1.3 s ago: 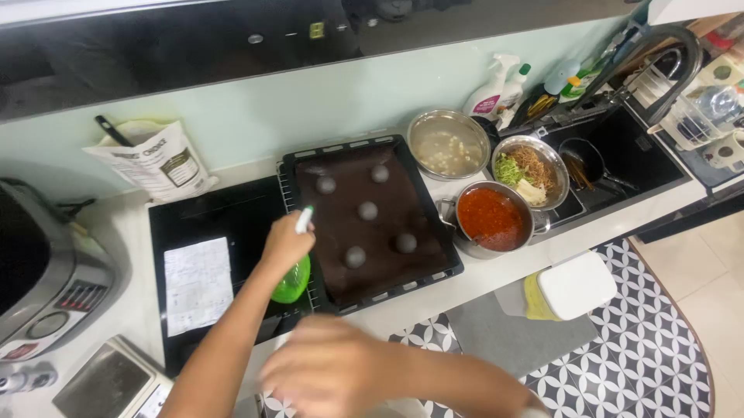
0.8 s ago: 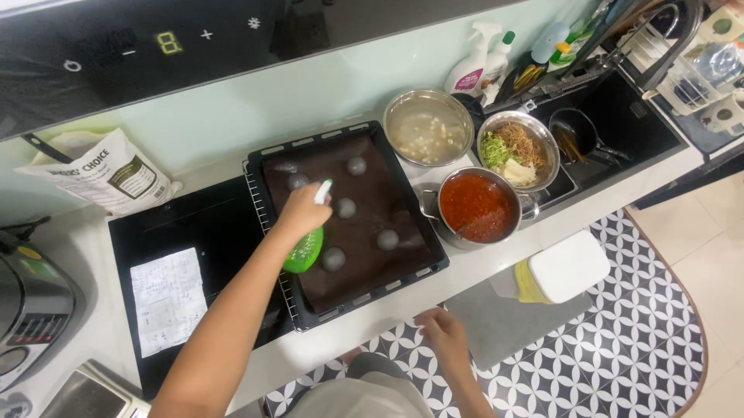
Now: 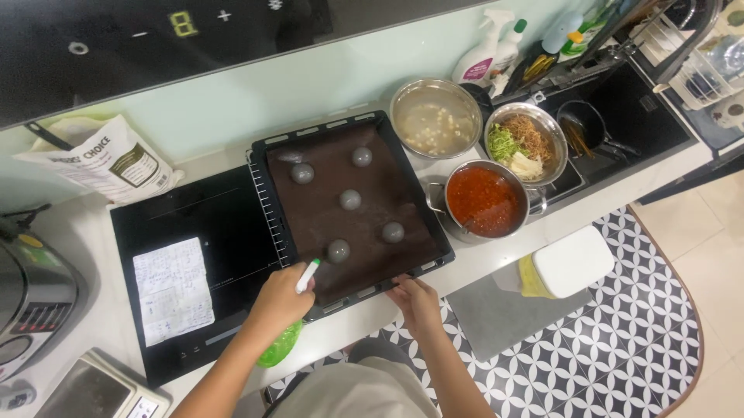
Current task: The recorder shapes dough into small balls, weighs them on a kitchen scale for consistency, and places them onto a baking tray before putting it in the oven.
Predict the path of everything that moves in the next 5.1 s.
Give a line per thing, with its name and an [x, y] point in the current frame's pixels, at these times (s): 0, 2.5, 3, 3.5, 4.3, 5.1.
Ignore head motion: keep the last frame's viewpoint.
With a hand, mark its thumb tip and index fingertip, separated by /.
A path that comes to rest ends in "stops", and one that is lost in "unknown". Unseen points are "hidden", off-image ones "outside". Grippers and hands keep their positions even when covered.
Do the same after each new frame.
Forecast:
green spray bottle: [284, 332] [224, 243] stops
black baking tray with five dough balls: [351, 211] hidden hidden hidden outside outside
left hand: [309, 285]/[306, 283] outside outside outside outside outside

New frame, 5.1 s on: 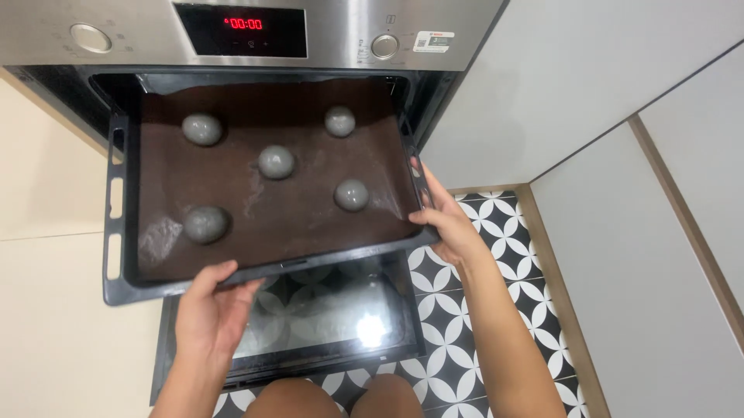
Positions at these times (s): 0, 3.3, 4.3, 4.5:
left hand: [227, 264]/[232, 254] outside unknown
right hand: [413, 220]/[409, 161] outside unknown

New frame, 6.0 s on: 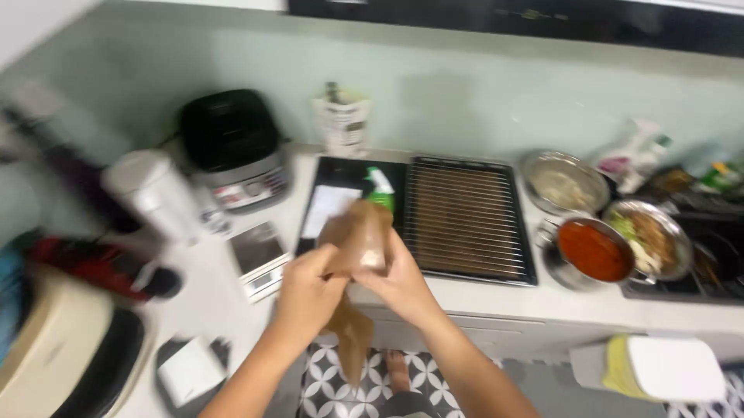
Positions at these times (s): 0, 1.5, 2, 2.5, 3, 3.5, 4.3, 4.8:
light brown baking sheet liner: [355, 261] [450, 220] [457, 214] [462, 209] stops
white dough scraper: [192, 372] [192, 372] [192, 372] [192, 372] [188, 365] [184, 365] [187, 372] [177, 355]
small dark dough portion: hidden hidden hidden hidden hidden [199, 345] [228, 256] [234, 247]
left hand: [344, 270]/[342, 259] [425, 173]/[420, 179] [469, 205]/[459, 174] [412, 233]/[405, 222] [192, 355]/[153, 375] [183, 358]/[160, 366] [181, 363]/[167, 375] [173, 344]/[161, 361]
right hand: [352, 269]/[365, 222] [512, 223]/[502, 197] [467, 224]/[477, 192] [446, 200]/[455, 177] [228, 320]/[216, 313] [198, 350]/[182, 340] [221, 276]/[198, 258] [208, 341]/[201, 330]

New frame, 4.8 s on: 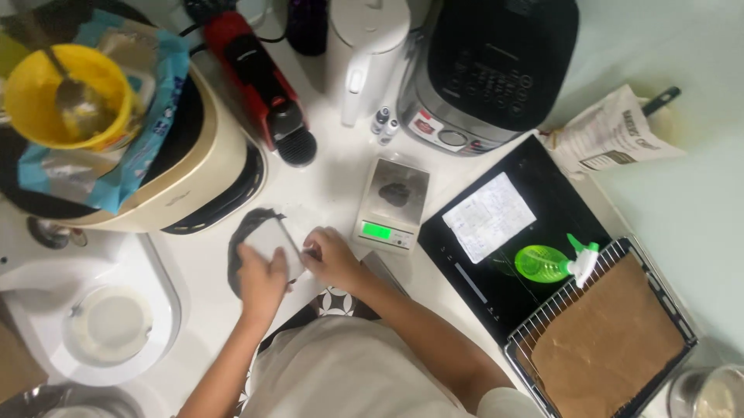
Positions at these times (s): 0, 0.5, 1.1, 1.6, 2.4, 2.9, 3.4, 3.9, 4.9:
white dough scraper: [274, 246] [271, 267] [281, 249] [261, 266] [284, 269] [295, 257] [260, 278] [279, 243] [296, 261]
left hand: [282, 251]/[262, 255] [274, 272]/[254, 272] [282, 257]/[264, 249] [270, 274]/[250, 275] [287, 270]/[271, 274] [296, 255]/[279, 251] [266, 281]/[247, 269] [287, 245]/[272, 246] [303, 265]/[286, 262]
right hand: [305, 258]/[307, 243] [306, 259]/[305, 248] [373, 211]/[372, 196] [280, 261]/[280, 245] [298, 263]/[296, 252] [306, 247]/[303, 227] [392, 201]/[397, 180] [296, 254]/[292, 233] [309, 259]/[309, 250]

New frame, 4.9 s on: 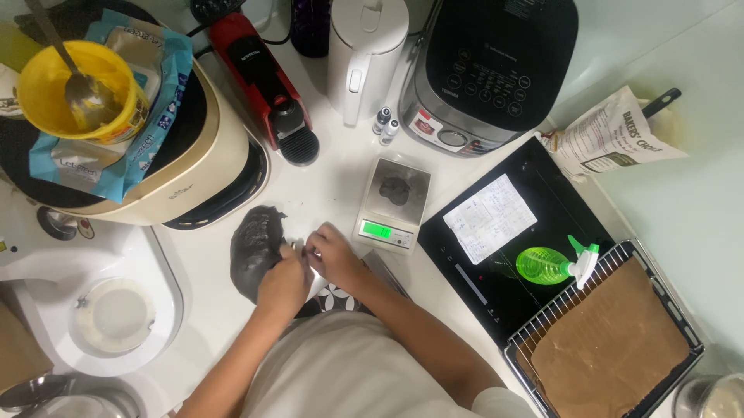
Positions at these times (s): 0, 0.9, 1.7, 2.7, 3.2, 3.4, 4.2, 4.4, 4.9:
white dough scraper: [298, 255] [264, 262] [284, 263] [269, 262] stops
small dark dough portion: [394, 189] [394, 189] [394, 189] [394, 189] [408, 184] [421, 229] [377, 249] [363, 255] [374, 262]
left hand: [304, 259]/[287, 257] [273, 272]/[254, 271] [289, 276]/[273, 270] [353, 220]/[342, 206] [414, 193]/[418, 178] [433, 245]/[448, 202] [408, 284]/[416, 258] [392, 284]/[396, 261] [420, 271]/[417, 259]
right hand: [311, 254]/[310, 245] [292, 276]/[283, 244] [301, 264]/[303, 255] [432, 189]/[438, 173] [426, 199]/[425, 192] [470, 179]/[403, 173] [431, 193]/[313, 185] [445, 193]/[330, 186] [423, 167]/[345, 157]

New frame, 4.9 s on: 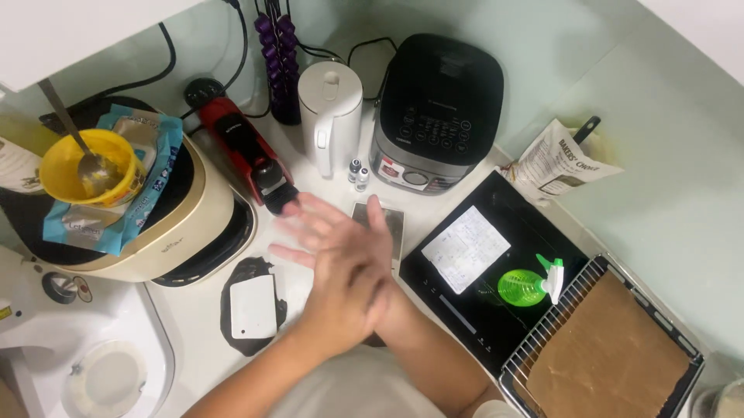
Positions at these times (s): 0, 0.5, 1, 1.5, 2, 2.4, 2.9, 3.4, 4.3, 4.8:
small dark dough portion: [334, 282] [343, 286] [355, 297] [364, 316] [306, 279] [349, 250] [381, 228] [389, 226] [380, 230] [417, 270]
left hand: [374, 285]/[369, 273] [357, 275]/[347, 264] [367, 296]/[364, 281] [379, 318]/[376, 306] [344, 291]/[335, 272] [367, 310]/[363, 299] [389, 222]/[383, 220] [354, 176]/[351, 180] [387, 245]/[385, 223] [431, 279]/[431, 257]
right hand: [375, 199]/[307, 197] [365, 219]/[269, 228] [407, 217]/[305, 218] [390, 222]/[284, 226] [365, 224]/[262, 241] [375, 223]/[270, 235] [467, 222]/[425, 213] [509, 251]/[464, 242] [467, 245]/[428, 245] [437, 226]/[365, 214]

